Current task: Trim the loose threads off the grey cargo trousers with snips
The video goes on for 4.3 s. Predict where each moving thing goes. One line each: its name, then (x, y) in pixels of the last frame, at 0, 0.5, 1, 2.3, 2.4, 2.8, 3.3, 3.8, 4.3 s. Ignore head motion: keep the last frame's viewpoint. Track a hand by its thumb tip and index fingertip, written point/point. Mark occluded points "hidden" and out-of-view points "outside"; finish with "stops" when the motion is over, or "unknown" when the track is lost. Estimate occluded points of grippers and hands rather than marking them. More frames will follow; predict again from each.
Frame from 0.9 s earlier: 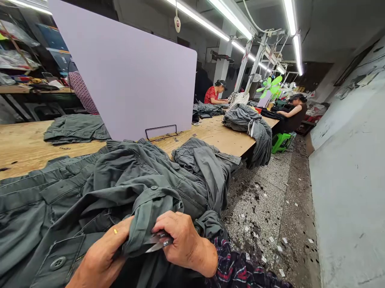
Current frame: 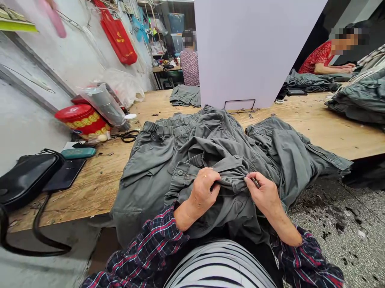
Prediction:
grey cargo trousers: (208, 172) (206, 171) (201, 172) (212, 166) (212, 165) (215, 166) (207, 171) (203, 167) (206, 172)
metal thread snips: (255, 182) (245, 194) (267, 183) (248, 197) (253, 195) (256, 195) (251, 194) (247, 189) (257, 182)
left hand: (215, 182)/(222, 182) (224, 190)/(225, 199) (228, 186)/(232, 177) (235, 192)/(236, 188) (235, 192)/(237, 186) (236, 194)/(235, 188) (238, 192)/(240, 189) (237, 189)/(236, 187) (235, 191)/(232, 185)
right hand: (245, 179)/(245, 182) (232, 191)/(233, 192) (249, 183)/(247, 185) (251, 193)/(244, 191) (253, 190)/(248, 191) (243, 193)/(244, 187) (243, 187)/(238, 190) (234, 184)/(235, 188) (241, 183)/(240, 180)

